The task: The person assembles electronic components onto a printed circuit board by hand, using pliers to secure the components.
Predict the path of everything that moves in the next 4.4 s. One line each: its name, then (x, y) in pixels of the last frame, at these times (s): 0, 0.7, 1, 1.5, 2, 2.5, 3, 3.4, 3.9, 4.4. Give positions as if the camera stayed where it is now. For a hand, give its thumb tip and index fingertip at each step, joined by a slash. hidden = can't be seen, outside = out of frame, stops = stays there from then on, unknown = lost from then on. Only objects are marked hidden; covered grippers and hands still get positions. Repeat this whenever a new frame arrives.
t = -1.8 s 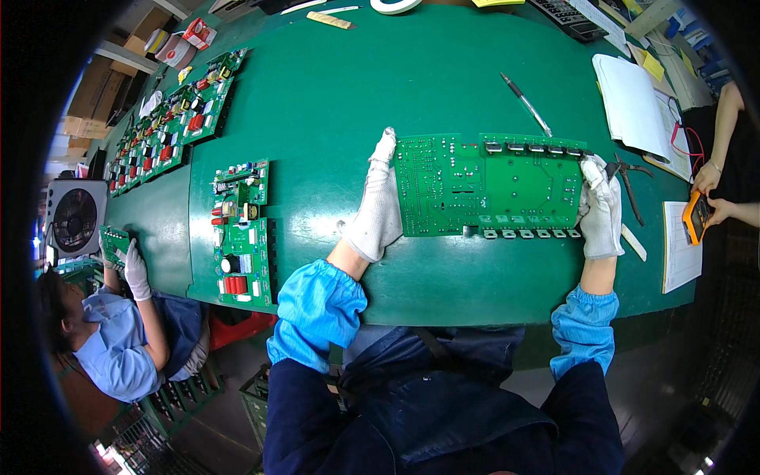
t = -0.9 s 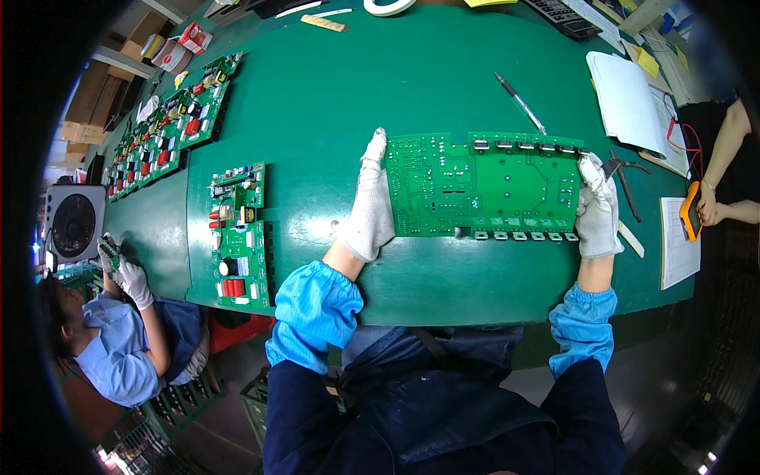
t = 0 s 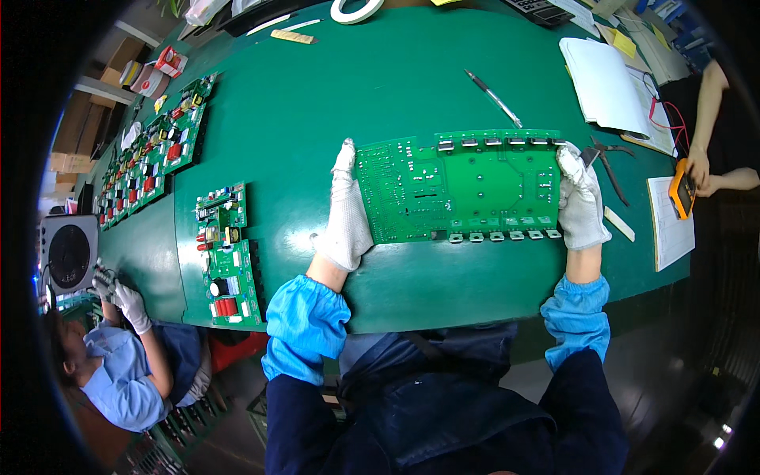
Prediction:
large green circuit board with two rows of transistors: (458, 188) (460, 185) (459, 184) (456, 184) (431, 176) (444, 187) (450, 187) (449, 186) (446, 184) (443, 184)
small dark metal blade: (588, 157) (588, 158) (587, 161) (588, 164) (540, 205) (495, 241) (446, 255) (426, 265) (454, 258) hidden
left hand: (341, 141)/(406, 150) (343, 141)/(401, 148) (341, 142)/(401, 149) (332, 143)/(388, 148) (301, 170)/(352, 157) (318, 192)/(378, 170) (338, 192)/(386, 168) (339, 187)/(385, 166) (319, 191)/(380, 168) (325, 174)/(380, 163)
right hand: (565, 155)/(556, 144) (572, 151)/(555, 146) (569, 154)/(554, 148) (567, 157)/(553, 150) (543, 164)/(532, 152) (497, 238)/(491, 205) (456, 246)/(454, 214) (437, 250)/(431, 221) (463, 251)/(462, 218) (499, 244)/(494, 225)

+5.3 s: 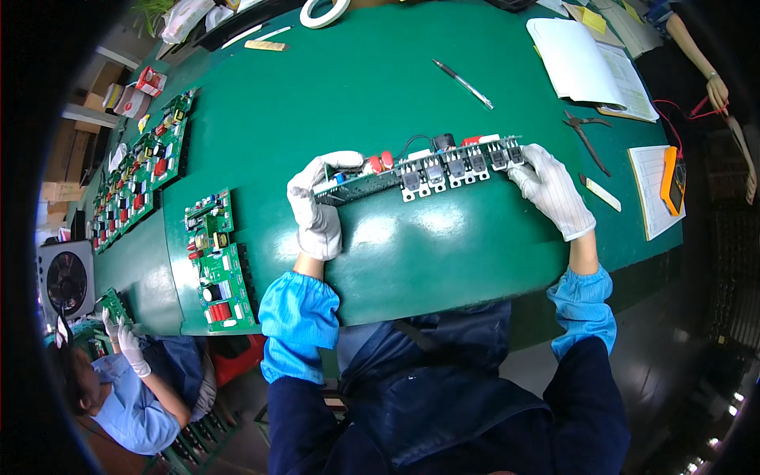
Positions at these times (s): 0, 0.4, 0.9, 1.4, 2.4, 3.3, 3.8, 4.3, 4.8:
large green circuit board with two rows of transistors: (420, 169) (420, 174) (411, 162) (410, 162) (463, 105) (416, 174) (453, 166) (449, 164) (447, 159)
small dark metal blade: hidden hidden hidden (523, 166) hidden (426, 204) (444, 238) (414, 239) (400, 261)
left hand: (296, 186)/(353, 159) (294, 174)/(346, 164) (281, 168)/(342, 157) (278, 164)/(335, 151) (340, 151)/(367, 126) (351, 155)/(391, 140) (364, 153)/(394, 146) (361, 152)/(391, 147) (360, 149)/(384, 151)
right hand: (517, 171)/(522, 155) (515, 169)/(516, 158) (505, 175)/(517, 158) (513, 165)/(519, 147) (540, 113)/(538, 103) (443, 176)/(394, 141) (458, 226)/(439, 189) (427, 232)/(409, 199) (405, 252)/(377, 218)

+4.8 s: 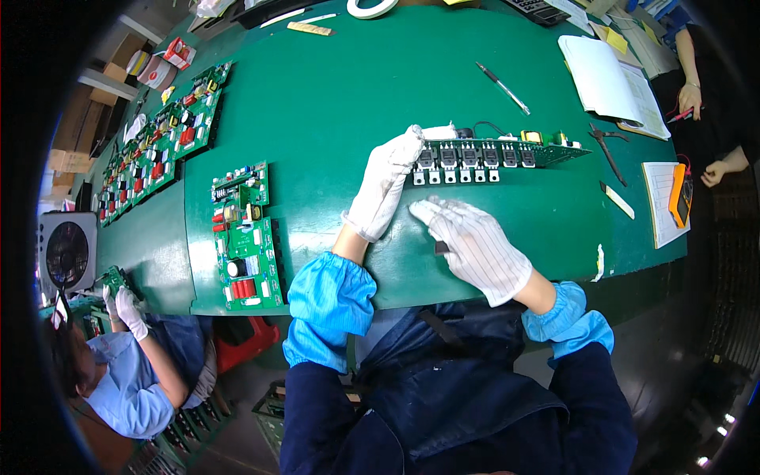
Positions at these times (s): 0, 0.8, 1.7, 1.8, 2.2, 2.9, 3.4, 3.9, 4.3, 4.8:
small dark metal blade: (442, 247) hidden (585, 142) (585, 141) (585, 138) hidden hidden hidden hidden hidden
left hand: (419, 135)/(435, 140) (403, 134)/(418, 147) (398, 169)/(396, 146) (394, 156)/(402, 137) (407, 157)/(413, 138) (420, 142)/(434, 141) (423, 153)/(439, 142) (431, 142)/(453, 139) (431, 146)/(451, 138) (429, 148)/(450, 139)
right hand: (446, 239)/(423, 204) (619, 130)/(608, 118) (574, 130)/(554, 131) (574, 130)/(554, 131) (576, 131)/(556, 130) (617, 138)/(608, 127) (478, 208)/(467, 184) (462, 201)/(460, 188) (473, 201)/(470, 188) (489, 201)/(492, 184)

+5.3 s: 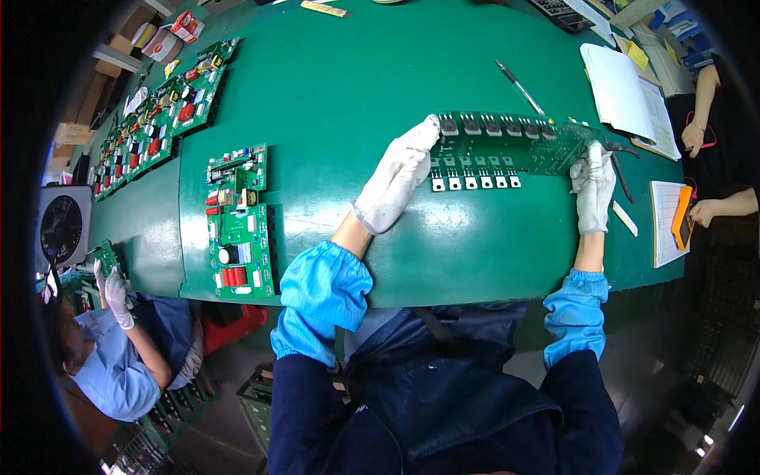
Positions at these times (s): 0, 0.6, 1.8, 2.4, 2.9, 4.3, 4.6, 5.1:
large green circuit board with two rows of transistors: (513, 147) (505, 160) (506, 159) (509, 163) (510, 171) (500, 177) (490, 181) (493, 163)
small dark metal blade: hidden hidden hidden hidden hidden (617, 168) (617, 172) (601, 145)
left hand: (424, 138)/(438, 125) (417, 125)/(437, 125) (418, 126)/(437, 128) (421, 122)/(448, 125) (415, 140)/(434, 131) (392, 131)/(413, 122) unknown
right hand: (597, 145)/(585, 145) (593, 158)/(584, 149) (592, 157)/(582, 152) (594, 160)/(586, 152) (603, 169)/(593, 151) (601, 190)/(585, 159) (590, 194)/(581, 158) (583, 153)/(594, 149)

